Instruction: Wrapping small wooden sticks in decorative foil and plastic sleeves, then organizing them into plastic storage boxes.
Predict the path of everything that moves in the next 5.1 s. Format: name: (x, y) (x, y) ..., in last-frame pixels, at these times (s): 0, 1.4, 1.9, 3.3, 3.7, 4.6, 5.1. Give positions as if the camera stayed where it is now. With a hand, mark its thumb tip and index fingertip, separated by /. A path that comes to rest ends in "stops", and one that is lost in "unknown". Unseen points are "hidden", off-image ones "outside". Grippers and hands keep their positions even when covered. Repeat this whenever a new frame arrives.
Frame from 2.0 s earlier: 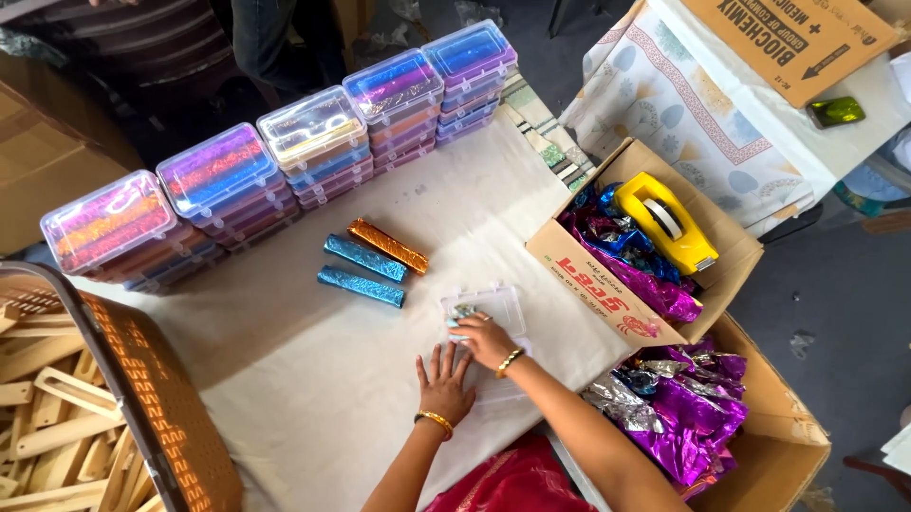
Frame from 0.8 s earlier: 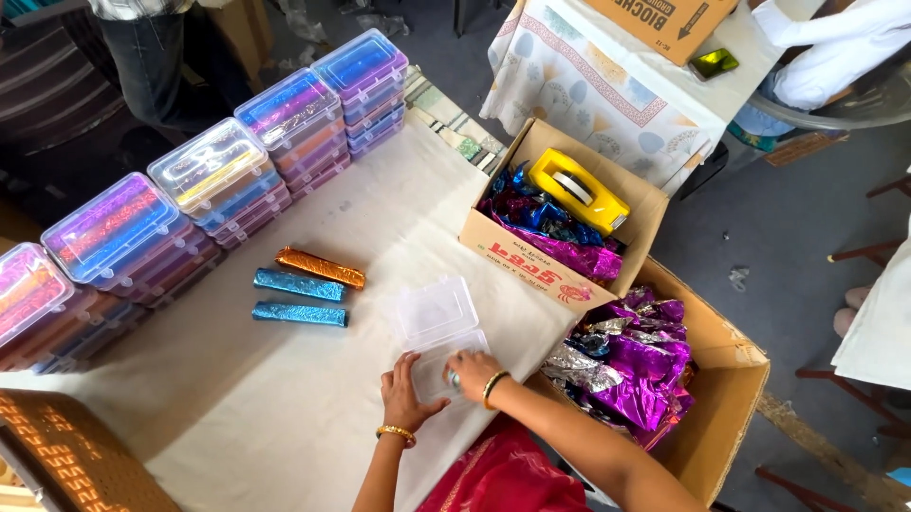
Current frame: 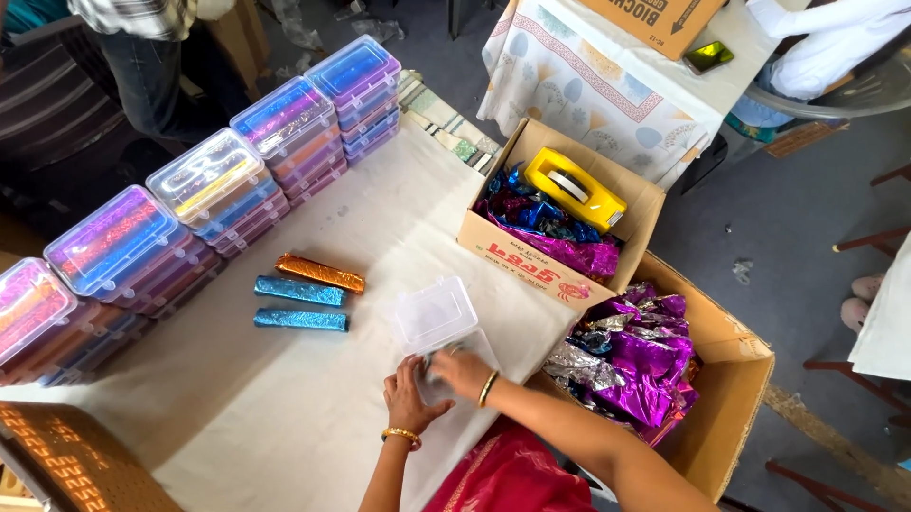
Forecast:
clear plastic hinged box: (446, 341) (389, 368) (390, 378) (272, 426) (272, 426) (272, 426) (284, 412)
light blue floral cloth: (434, 373) (485, 286) (492, 296) stops
blue foil-wrapped stick: (300, 320) (300, 320) (300, 320) (298, 320) (305, 330) (304, 402) (286, 452)
left hand: (451, 408)/(419, 358) (407, 427)/(361, 381) (390, 420)/(348, 397) (301, 350)/(313, 340) (308, 346)/(320, 336) (325, 408)/(314, 393) (310, 480)/(277, 473)
right hand: (443, 375)/(437, 372) (454, 332)/(450, 303) (418, 356)/(412, 336) (309, 319)/(303, 313) (323, 338)/(316, 322) (329, 404)/(311, 384) (308, 434)/(292, 431)

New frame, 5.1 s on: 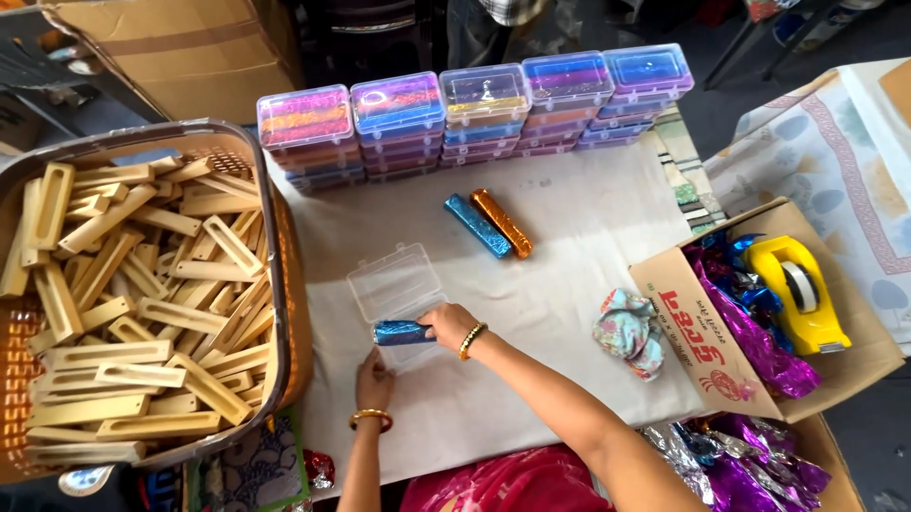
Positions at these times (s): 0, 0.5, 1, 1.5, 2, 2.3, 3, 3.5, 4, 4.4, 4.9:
clear plastic hinged box: (403, 306) (471, 306) (475, 305) (458, 309) (405, 280) (403, 278) (403, 278) (403, 278) (403, 278) (403, 278) (390, 288)
blue foil-wrapped stick: (408, 333) (458, 328) (461, 344) (400, 324) stops
blue foil-wrapped stick: (477, 225) (477, 225) (477, 225) (477, 225) (477, 225) (469, 219) (466, 251) (476, 286) (476, 307) (471, 313) (495, 318)
left hand: (393, 368)/(374, 346) (429, 353)/(425, 330) (430, 348)/(430, 330) (409, 347)/(409, 329) (383, 325)/(370, 303) (467, 292)/(466, 277) (457, 275)/(463, 268) (474, 306)/(470, 296) (477, 321)/(471, 304) (477, 325)/(467, 308) (350, 321)/(341, 310)
right hand: (428, 331)/(418, 321) (475, 333)/(463, 322) (469, 347)/(462, 338) (483, 321)/(478, 312) (504, 247)/(501, 242) (473, 237)/(478, 219) (475, 268)/(476, 251) (485, 307)/(490, 283) (496, 314)/(501, 296) (494, 321)/(492, 300) (511, 325)/(509, 310)

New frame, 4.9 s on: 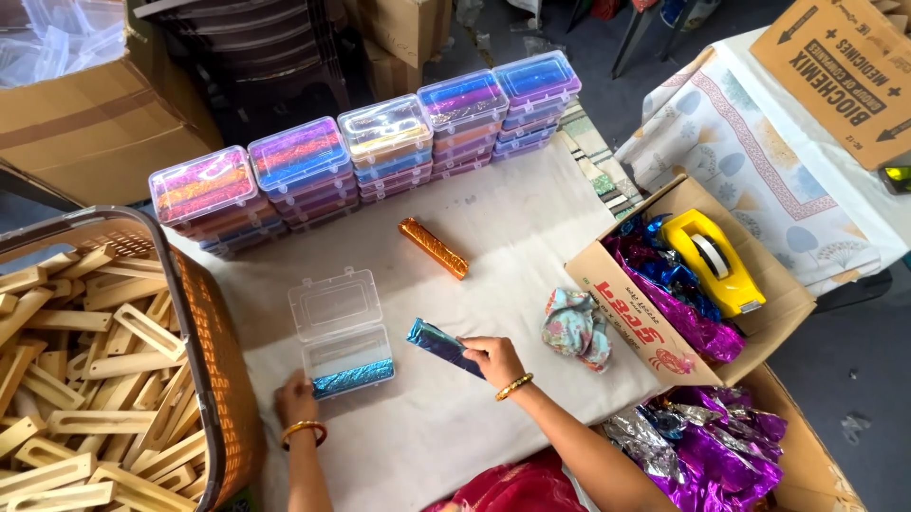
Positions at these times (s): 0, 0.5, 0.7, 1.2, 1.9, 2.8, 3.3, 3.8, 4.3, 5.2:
clear plastic hinged box: (342, 336) (442, 342) (443, 343) (444, 341) (445, 342) (445, 345) (381, 317) stops
blue foil-wrapped stick: (446, 348) (428, 360) (432, 361) (432, 364) (429, 367) (379, 338) stops
orange foil-wrapped stick: (433, 247) (433, 247) (433, 247) (433, 247) (433, 247) (433, 247) (433, 247) (432, 237) (454, 270) (427, 310)
left hand: (305, 379)/(295, 369) (396, 375)/(394, 363) (398, 376)/(395, 364) (398, 377)/(393, 360) (398, 377)/(392, 363) (396, 378)/(395, 366) (344, 363)/(329, 353) (444, 283)/(445, 273) (443, 285)/(448, 279) (428, 326)/(433, 303)
right hand: (464, 352)/(459, 337) (445, 357)/(440, 350) (444, 359)/(440, 352) (445, 362)/(441, 354) (440, 368)/(442, 362) (470, 355)/(493, 331) (434, 299)/(432, 288) (437, 250)/(442, 233) (452, 272)/(456, 260) (444, 329)/(444, 300)

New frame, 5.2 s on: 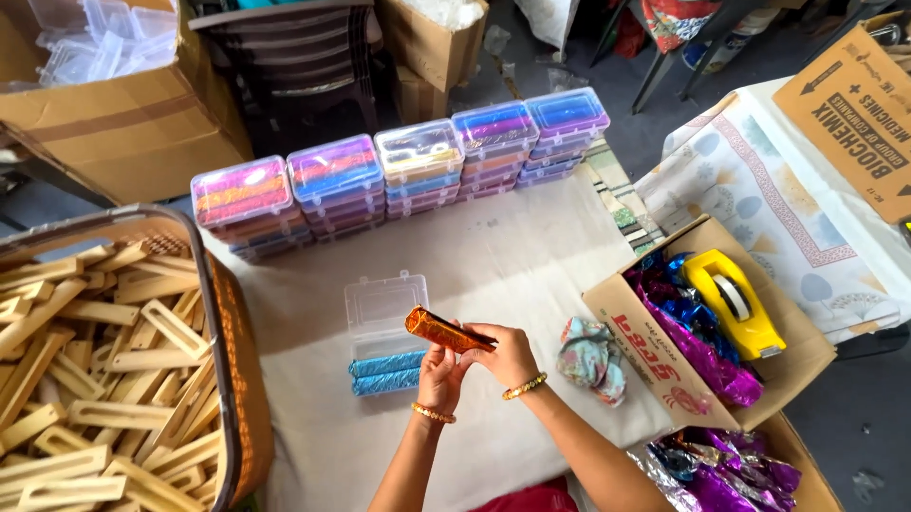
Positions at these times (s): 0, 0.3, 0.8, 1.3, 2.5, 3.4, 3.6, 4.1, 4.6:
clear plastic hinged box: (390, 336) (390, 336) (399, 341) (401, 337) (426, 351) stops
orange foil-wrapped stick: (450, 333) (417, 351) (380, 359) (378, 351) (409, 332) stops
left hand: (450, 349)/(455, 325) (424, 365)/(417, 351) (375, 397)/(359, 376) (375, 396)/(361, 375) (405, 383)/(390, 367) (407, 382)/(388, 359) (408, 382)/(388, 358) (407, 380)/(388, 357) (406, 374)/(382, 350)
right hand: (466, 353)/(468, 324) (439, 364)/(438, 344) (402, 358)/(404, 347) (403, 356)/(397, 342) (453, 365)/(454, 344) (464, 351)/(465, 337) (466, 351)/(465, 337) (466, 352)/(465, 338) (455, 357)/(456, 318)

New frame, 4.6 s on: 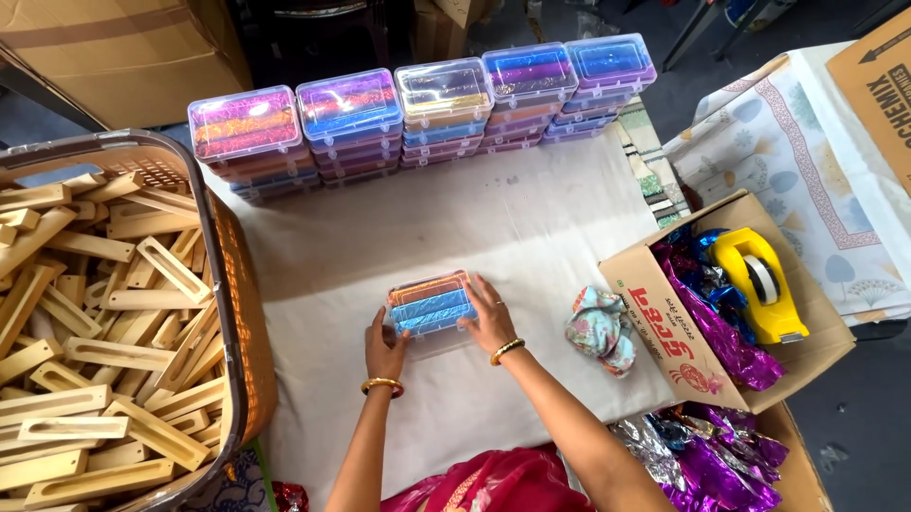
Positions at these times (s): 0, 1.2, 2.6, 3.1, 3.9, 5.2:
clear plastic hinged box: (431, 307) (433, 300) (463, 307) (467, 296) (625, 81) (640, 55)
left hand: (409, 332)/(385, 306) (417, 314)/(386, 293) (435, 317)/(404, 288) (448, 321)/(400, 289) (461, 393)/(423, 337) (456, 387)/(423, 330)
right hand: (461, 318)/(465, 279) (457, 307)/(470, 278) (509, 296)/(504, 274) (514, 300)/(506, 292) (668, 88)/(659, 98) (834, 56)/(868, 19)

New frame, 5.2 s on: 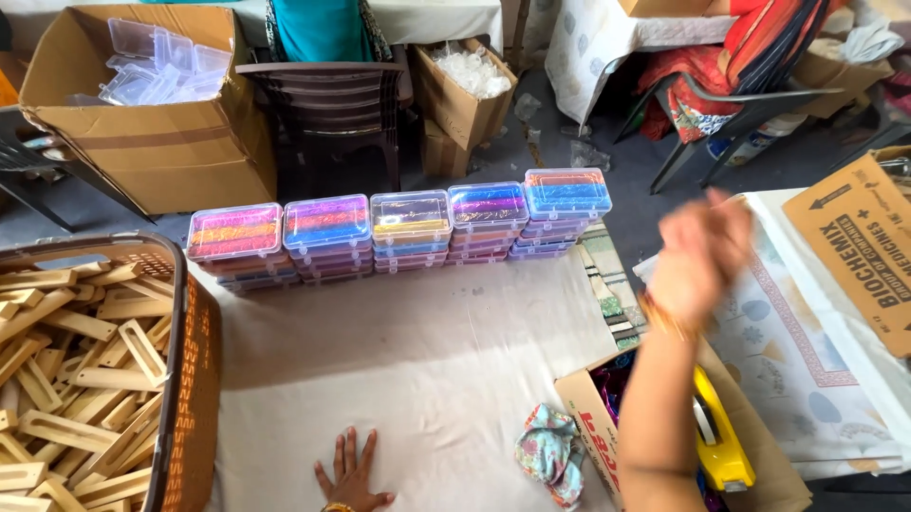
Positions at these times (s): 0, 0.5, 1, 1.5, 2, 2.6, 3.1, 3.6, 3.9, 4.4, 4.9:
bunch of slotted wooden sticks: hidden hidden hidden hidden hidden hidden hidden hidden hidden (119, 392) (130, 378)
left hand: (394, 504)/(370, 435) (394, 503)/(381, 436) outside/(376, 456) outside/(368, 458) outside/(368, 458) (376, 494)/(368, 456) (384, 494)/(377, 457) (298, 473)/(298, 427) (136, 427)/(130, 410) (137, 393)/(136, 376) (124, 393)/(124, 385)

